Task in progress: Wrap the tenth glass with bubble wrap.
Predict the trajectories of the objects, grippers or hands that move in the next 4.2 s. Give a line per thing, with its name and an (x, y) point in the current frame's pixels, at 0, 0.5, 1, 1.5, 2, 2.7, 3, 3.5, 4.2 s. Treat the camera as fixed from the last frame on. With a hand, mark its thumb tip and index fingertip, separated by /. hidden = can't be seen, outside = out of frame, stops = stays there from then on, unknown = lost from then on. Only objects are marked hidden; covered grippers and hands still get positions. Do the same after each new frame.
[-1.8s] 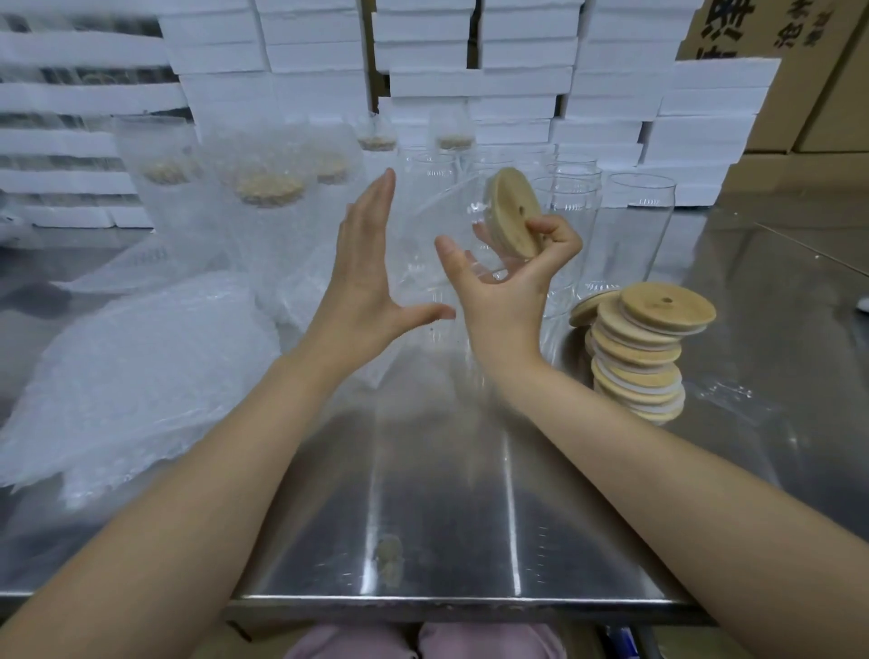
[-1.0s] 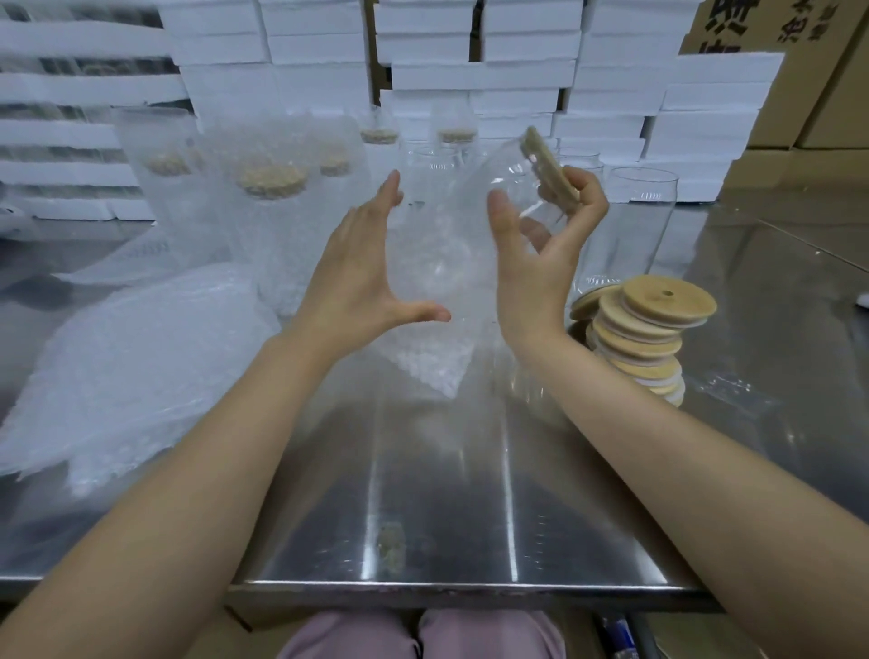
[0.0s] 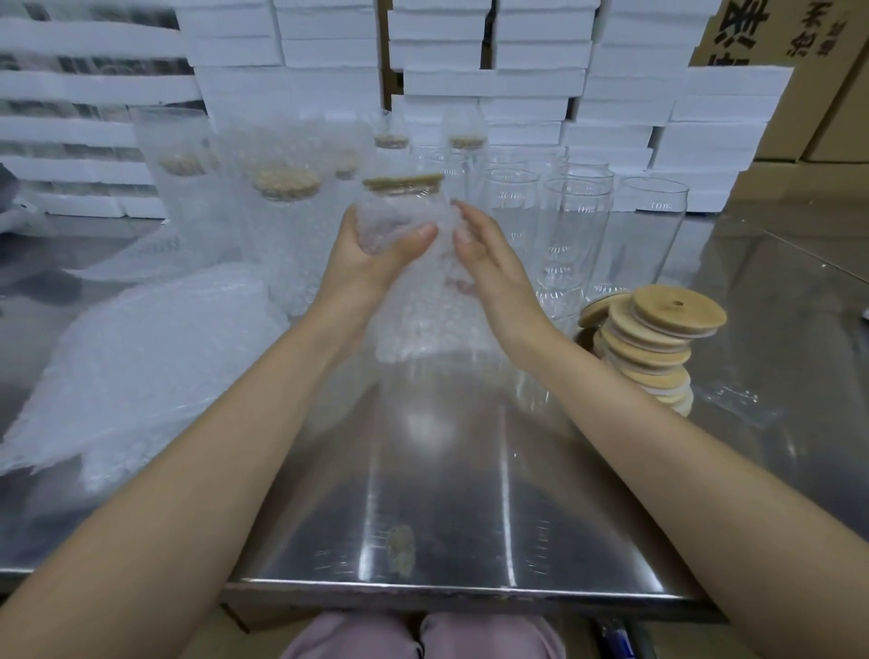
clear glass with wooden lid: (414, 255) (422, 251) (421, 265) (437, 274) (444, 273) (454, 272) (474, 266) (433, 286) (422, 280)
bubble wrap bag: (425, 285) (428, 258) (432, 250) (431, 249) (441, 248) (444, 252) (467, 249) (433, 264) (422, 266)
left hand: (436, 236)/(409, 218) (463, 266)/(396, 170) (430, 219)/(416, 199) (412, 196)/(393, 156) (392, 183)/(377, 213) (333, 197)/(363, 216) (409, 293)/(416, 315) (372, 297)/(379, 299) (441, 238)/(383, 178)
right hand: (451, 231)/(447, 201) (480, 251)/(491, 251) (508, 183)/(524, 164) (411, 292)/(453, 223) (424, 273)/(457, 216) (436, 259)/(470, 214) (469, 234)/(492, 209) (429, 267)/(441, 227) (487, 251)/(444, 257)

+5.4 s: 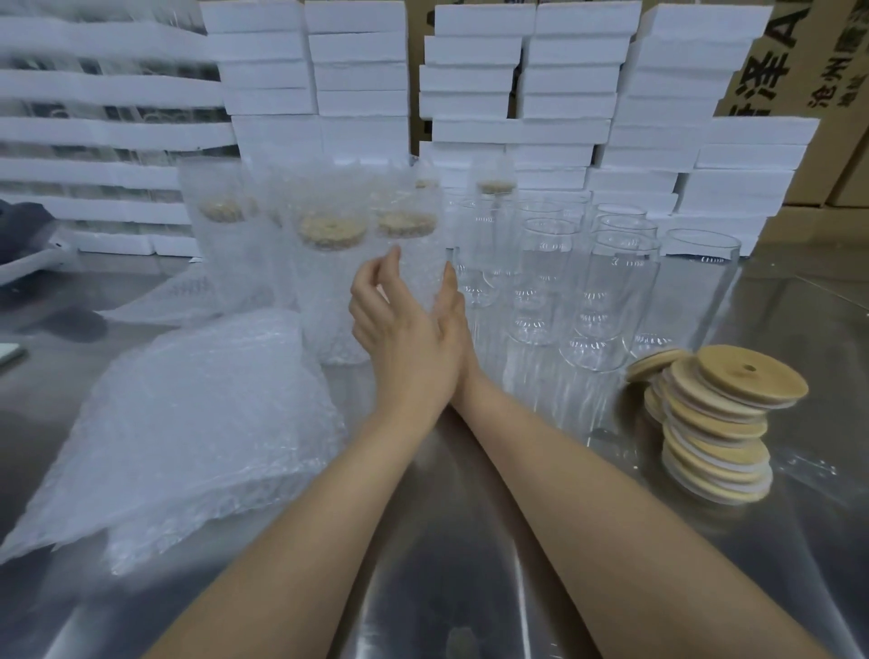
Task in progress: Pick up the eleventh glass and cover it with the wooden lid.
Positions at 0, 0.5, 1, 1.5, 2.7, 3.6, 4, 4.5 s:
clear drinking glass: (478, 254) (478, 254) (478, 254) (467, 246) (518, 311) (513, 319) (509, 329) (572, 288)
left hand: (445, 301)/(389, 251) (432, 331)/(393, 290) (441, 323)/(380, 285) (444, 339)/(433, 300) (488, 311)/(463, 283) (492, 361)/(478, 289) (492, 336)/(472, 292) (537, 383)/(485, 252)

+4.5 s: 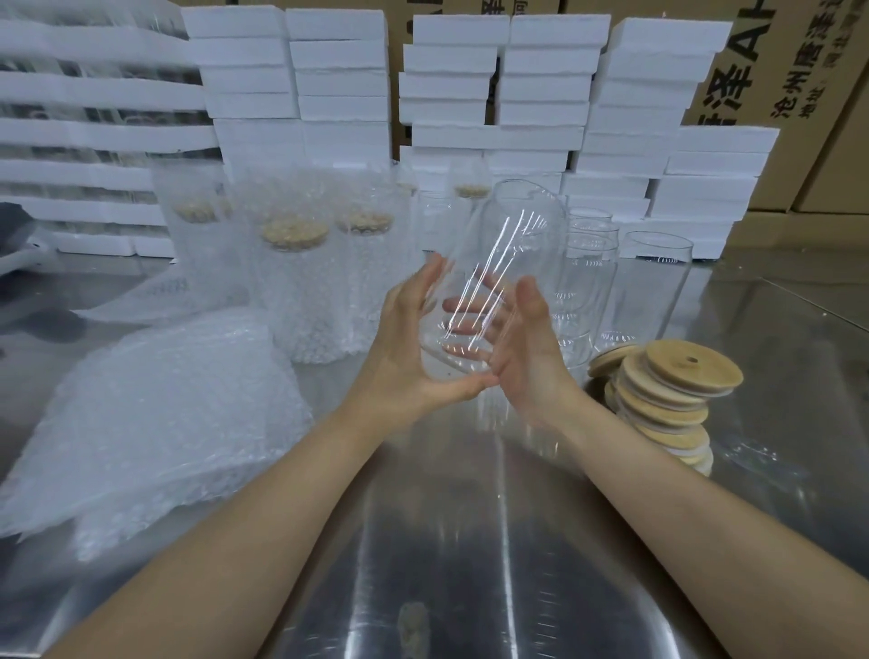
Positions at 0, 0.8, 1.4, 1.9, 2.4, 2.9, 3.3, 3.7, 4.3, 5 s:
clear drinking glass: (492, 279) (467, 318) (454, 305) (451, 313) (461, 313) (446, 321) (440, 319) (447, 323) (441, 320) (427, 318)
round wooden lid: (611, 359) (611, 359) (611, 359) (611, 359) (611, 359) (611, 359) (611, 359) (621, 355) (560, 380) hidden
left hand: (496, 376)/(444, 251) (501, 351)/(444, 242) (453, 299)/(412, 256) (442, 297)/(450, 306) (413, 298)/(426, 278) (477, 337)/(414, 289) (470, 329)/(404, 286) (479, 338)/(415, 287) (473, 339)/(408, 285) (459, 329)/(391, 283)
right hand: (520, 266)/(466, 269) (493, 296)/(406, 331) (472, 292)/(487, 250) (473, 290)/(433, 286) (464, 315)/(498, 262) (484, 320)/(477, 253) (521, 365)/(531, 335) (544, 369)/(552, 360) (469, 365)/(478, 376) (484, 341)/(489, 362)

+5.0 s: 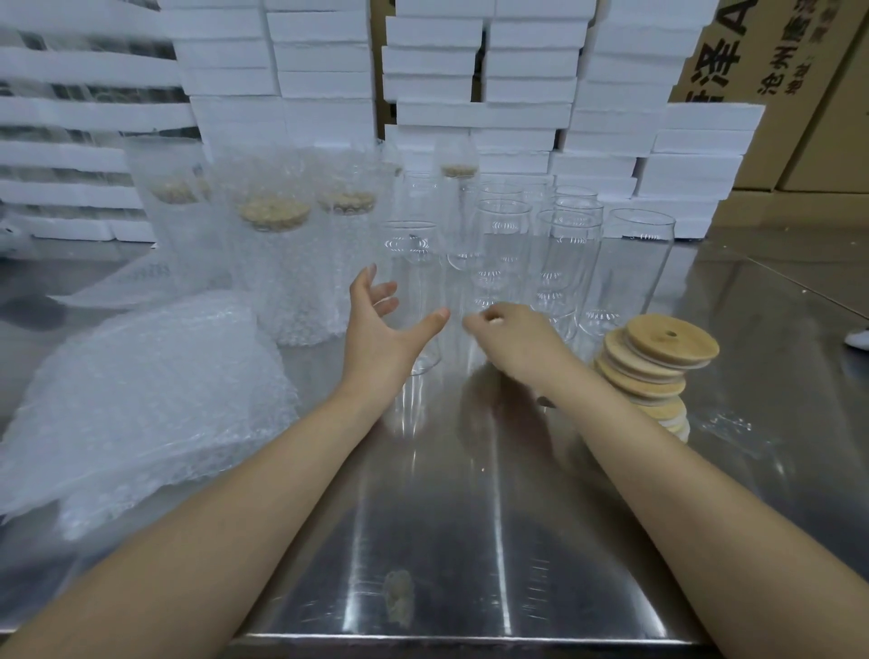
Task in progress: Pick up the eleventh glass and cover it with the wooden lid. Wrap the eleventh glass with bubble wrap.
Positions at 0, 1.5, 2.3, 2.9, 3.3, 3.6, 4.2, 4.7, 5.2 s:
clear drinking glass: (411, 296) (476, 321) (442, 299) (429, 295) (441, 296) (449, 297) (467, 302) (468, 302) (481, 299)
round wooden lid: hidden (485, 239) (435, 230) (423, 228) (438, 228) (448, 229) (470, 234) (473, 234) (488, 232)
bubble wrap bag: hidden (139, 394) (139, 394) (233, 376) (351, 364) (371, 400) (355, 368) (374, 382) (368, 352)
left hand: (444, 308)/(376, 263) (508, 354)/(457, 277) (390, 318)/(387, 287) (228, 329)/(217, 328) (373, 293)/(350, 286) (444, 389)/(396, 388) (413, 375)/(379, 343) (413, 325)/(412, 341) (307, 288)/(331, 250)
right hand: (469, 320)/(475, 341) (467, 236)/(470, 225) (422, 326)/(486, 236) (416, 330)/(467, 259) (418, 327)/(483, 251) (433, 311)/(500, 235) (445, 311)/(500, 219) (442, 309)/(502, 220) (456, 306)/(510, 228)

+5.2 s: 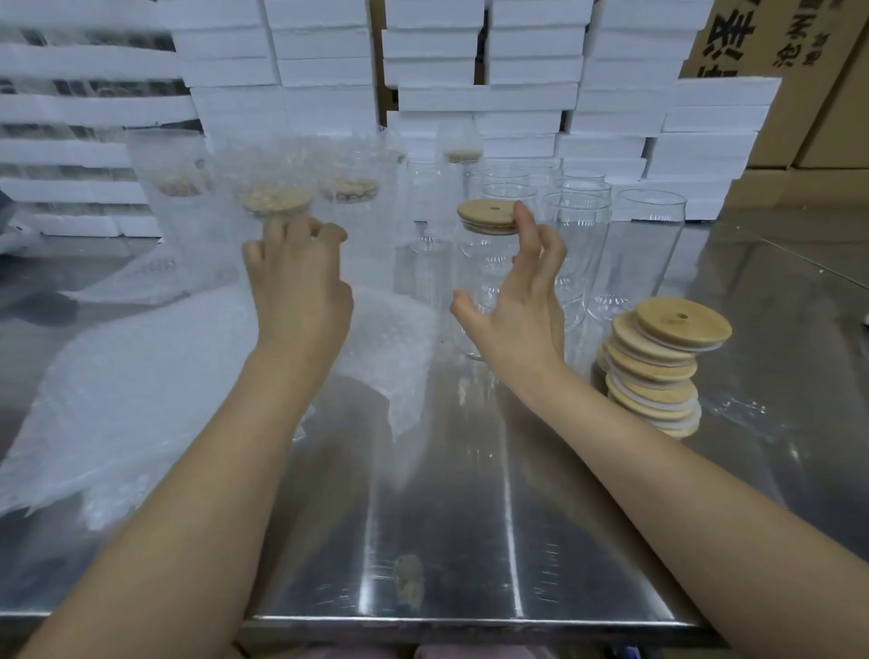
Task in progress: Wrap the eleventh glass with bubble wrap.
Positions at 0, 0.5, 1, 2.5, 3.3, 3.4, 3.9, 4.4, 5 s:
clear drinking glass: (486, 285) (486, 284) (488, 285) (545, 223) (500, 256) (502, 252) (506, 244) (447, 262) (455, 261)
round wooden lid: (492, 215) (492, 212) (493, 213) (615, 160) (580, 230) (581, 219) (574, 202) (495, 244) (513, 241)
bubble wrap bag: (373, 340) (385, 325) (417, 316) (440, 325) (442, 341) (439, 339) (449, 310) (394, 312) (429, 286)
left hand: (312, 278)/(335, 239) (393, 279)/(387, 268) (416, 339)/(399, 329) (426, 328)/(418, 293) (429, 319)/(441, 299) (423, 304)/(433, 299) (480, 319)/(455, 266) (485, 302)/(446, 205) (454, 327)/(419, 225)
right hand: (461, 293)/(515, 211) (463, 292)/(521, 207) (462, 290)/(522, 204) (516, 220)/(632, 182) (508, 237)/(587, 243) (505, 238)/(590, 235) (480, 248)/(583, 223) (425, 278)/(511, 259) (449, 262)/(514, 242)

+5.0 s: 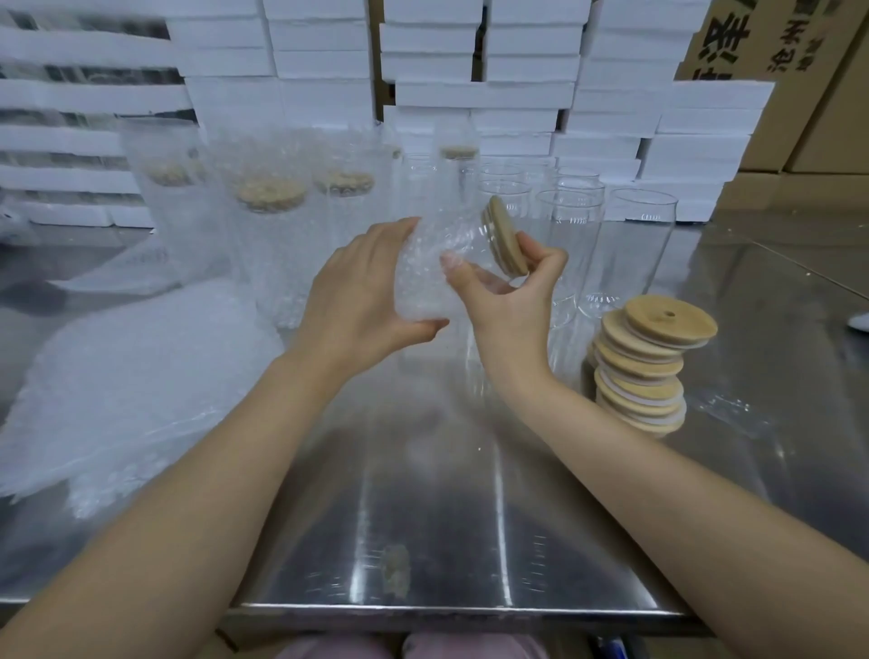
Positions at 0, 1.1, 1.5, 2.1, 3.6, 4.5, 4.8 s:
clear drinking glass: (448, 255) (419, 257) (420, 265) (429, 290) (436, 298) (450, 278) (439, 262)
round wooden lid: (505, 236) (441, 185) (426, 192) (431, 217) (439, 223) (453, 211) (440, 199)
bubble wrap bag: (421, 279) (425, 243) (419, 245) (432, 265) (439, 279) (452, 250) (439, 242)
left hand: (446, 321)/(412, 219) (460, 264)/(380, 189) (394, 262)/(404, 208) (374, 223)/(384, 229) (376, 307)/(377, 325) (414, 257)/(399, 239) (386, 263)/(381, 251)
right hand: (441, 256)/(507, 237) (528, 224)/(572, 173) (444, 259)/(469, 209) (437, 275)/(467, 228) (498, 251)/(448, 254) (425, 305)/(503, 219) (417, 286)/(490, 210)

